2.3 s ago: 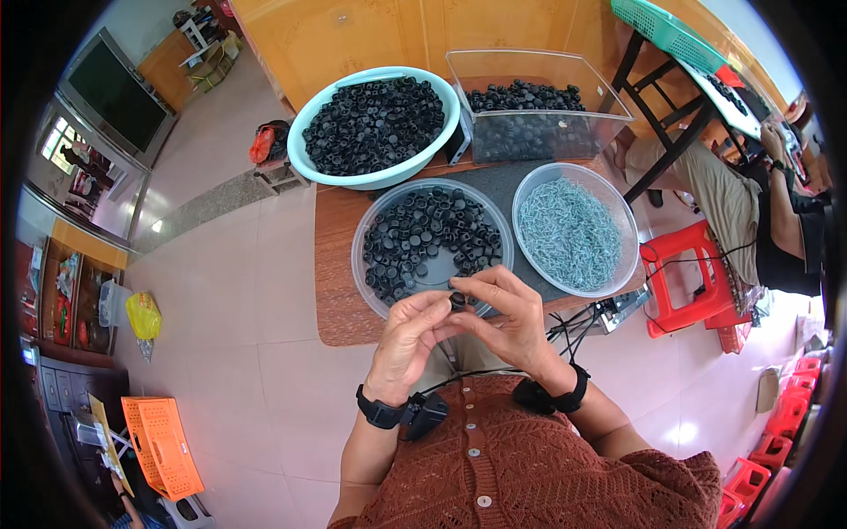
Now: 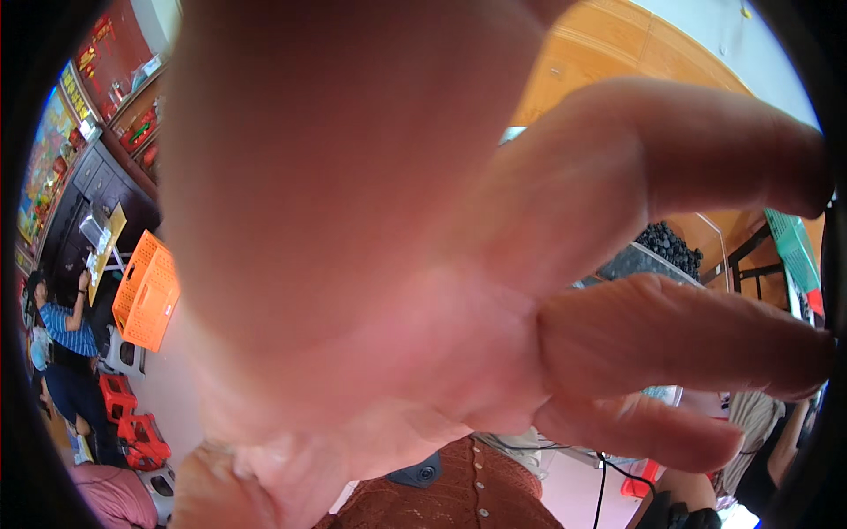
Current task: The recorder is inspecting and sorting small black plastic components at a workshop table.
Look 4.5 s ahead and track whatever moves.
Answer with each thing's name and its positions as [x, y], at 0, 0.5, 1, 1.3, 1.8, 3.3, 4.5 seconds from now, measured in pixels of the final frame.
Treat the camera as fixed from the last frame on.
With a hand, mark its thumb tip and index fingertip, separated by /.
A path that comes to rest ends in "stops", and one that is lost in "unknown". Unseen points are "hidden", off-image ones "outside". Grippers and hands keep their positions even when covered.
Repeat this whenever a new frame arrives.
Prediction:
thin metal axle pin: hidden hidden hidden hidden hidden [636, 358] [623, 373]
left hand: [549, 411]/[606, 258] [538, 408]/[596, 245] [536, 418]/[543, 173] [459, 455]/[405, 115] [490, 350]/[501, 338] unknown

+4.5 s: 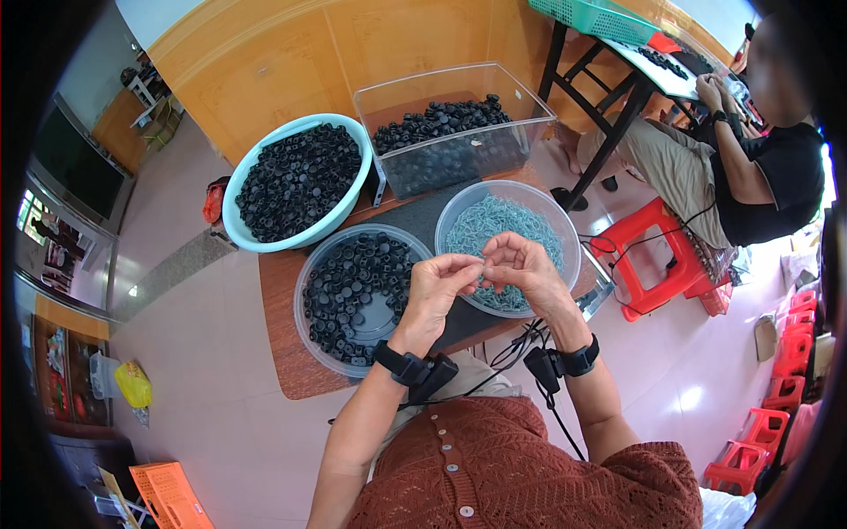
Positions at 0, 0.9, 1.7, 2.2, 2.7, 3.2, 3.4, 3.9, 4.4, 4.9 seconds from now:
small black plastic wheel: hidden [469, 263] [411, 323] [412, 349] [411, 348] [429, 319] [424, 321] [415, 318] [400, 340] [392, 342]
thin metal axle pin: [482, 266] [501, 250] hidden hidden hidden hidden hidden hidden [393, 342] hidden
left hand: [478, 267]/[483, 263] [462, 258]/[469, 249] [403, 328]/[407, 312] [403, 356]/[407, 346] [399, 351]/[404, 342] [373, 352]/[368, 337] [377, 350]/[371, 342] [367, 336]/[369, 320] [366, 341]/[379, 323] [369, 342]/[381, 325]
right hand: [487, 271]/[486, 253] [502, 256]/[501, 243] [426, 324]/[418, 315] [418, 360]/[411, 341] [416, 355]/[407, 339] [433, 327]/[427, 307] [430, 329]/[425, 311] [423, 329]/[418, 313] [411, 348]/[403, 330] [404, 347]/[395, 335]

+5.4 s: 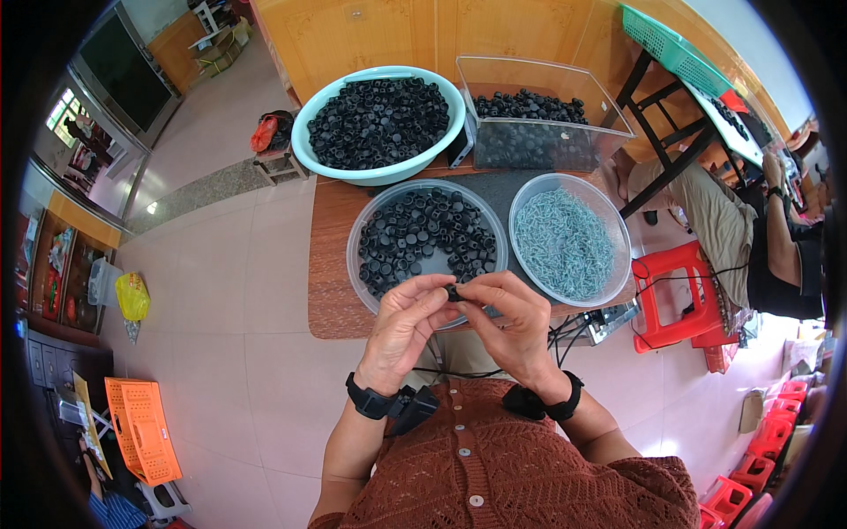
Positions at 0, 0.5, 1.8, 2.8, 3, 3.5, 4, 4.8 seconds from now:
left hand: [437, 293]/[449, 278] [444, 301]/[453, 283] [440, 305]/[451, 286] [447, 303]/[456, 287] [448, 306]/[457, 289] [452, 301]/[461, 287] [455, 300]/[464, 307] [459, 299]/[468, 291]
right hand: [468, 305]/[465, 289] [467, 313]/[472, 301] [468, 314]/[474, 305] [471, 313]/[469, 302] [471, 315]/[471, 305] [470, 307]/[468, 292] [469, 314]/[472, 302] [467, 308]/[466, 298]

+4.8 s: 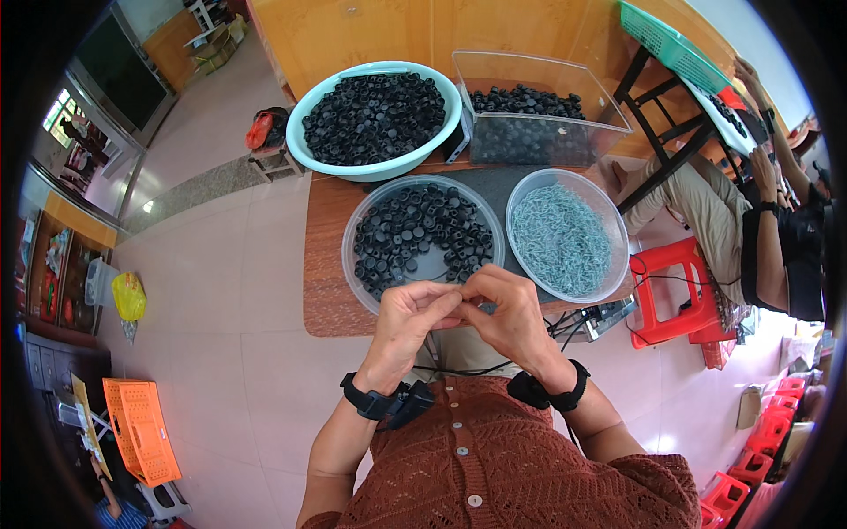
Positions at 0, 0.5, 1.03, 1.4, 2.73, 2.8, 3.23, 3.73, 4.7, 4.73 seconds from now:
left hand: [455, 295]/[465, 288] [445, 294]/[454, 289] [452, 299]/[451, 280] [450, 303]/[450, 287] [443, 308]/[457, 295] [445, 309]/[458, 295] [447, 311]/[453, 294] [377, 303]/[386, 289] [380, 307]/[388, 296] [380, 307]/[388, 296]
right hand: [463, 304]/[463, 294] [457, 319]/[452, 295] [459, 308]/[456, 293] [460, 311]/[458, 300] [455, 323]/[450, 301] [456, 321]/[450, 299] [455, 318]/[450, 300] [551, 124]/[561, 95] [458, 272]/[444, 265] [459, 270]/[446, 263]

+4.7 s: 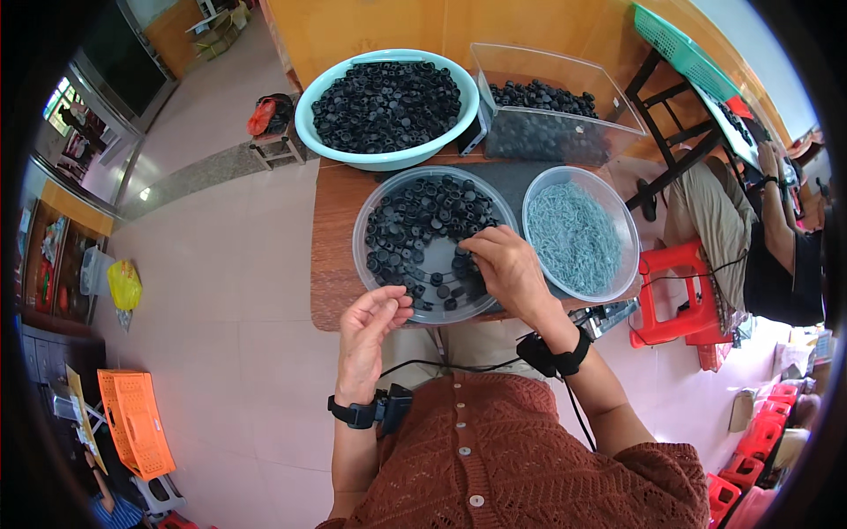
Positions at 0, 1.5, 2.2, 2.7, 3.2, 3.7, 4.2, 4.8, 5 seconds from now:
small black plastic wheel: [463, 251] [445, 289] [429, 285] [462, 291] [463, 293] [449, 292] [453, 310] [474, 299] [491, 283]
thin metal axle pin: hidden hidden hidden [544, 249] [476, 298] [461, 295] [466, 307] hidden hidden
left hand: [393, 301]/[401, 290] [430, 286]/[438, 276] [420, 283]/[423, 270] [454, 295]/[455, 276] [453, 295]/[457, 280] [444, 297]/[445, 282] [442, 312]/[446, 301] [453, 301]/[452, 292] [444, 282]/[439, 270]
right hand: [474, 265]/[461, 257] [509, 264]/[513, 253] [542, 240]/[543, 241] [552, 258]/[549, 254] [492, 303]/[490, 299] [477, 302]/[476, 296] [472, 316]/[474, 298] [474, 311]/[478, 294] [489, 291]/[492, 273]

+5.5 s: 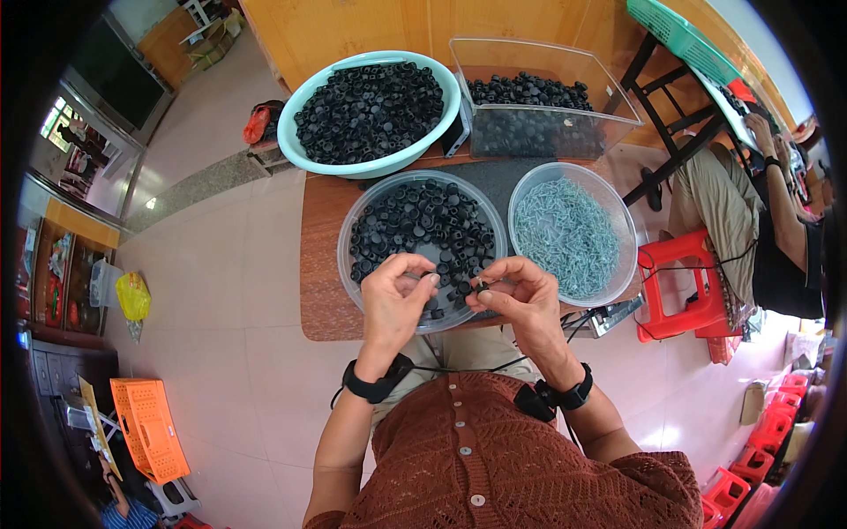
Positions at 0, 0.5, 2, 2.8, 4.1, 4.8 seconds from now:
small black plastic wheel: [480, 287] [467, 297] [451, 301] [463, 306] stops
small black plastic wheel: [431, 278] [444, 295] [445, 299] [456, 301] stops
left hand: [430, 279]/[426, 270] [429, 291]/[443, 277] [437, 301]/[446, 285] [442, 303]/[453, 285] [450, 295]/[458, 274] [450, 299]/[457, 283]
right hand: [482, 297]/[482, 278] [469, 307]/[467, 292] [459, 312]/[459, 299] [468, 318]/[475, 303] [474, 307]/[481, 291] [469, 312]/[475, 299]

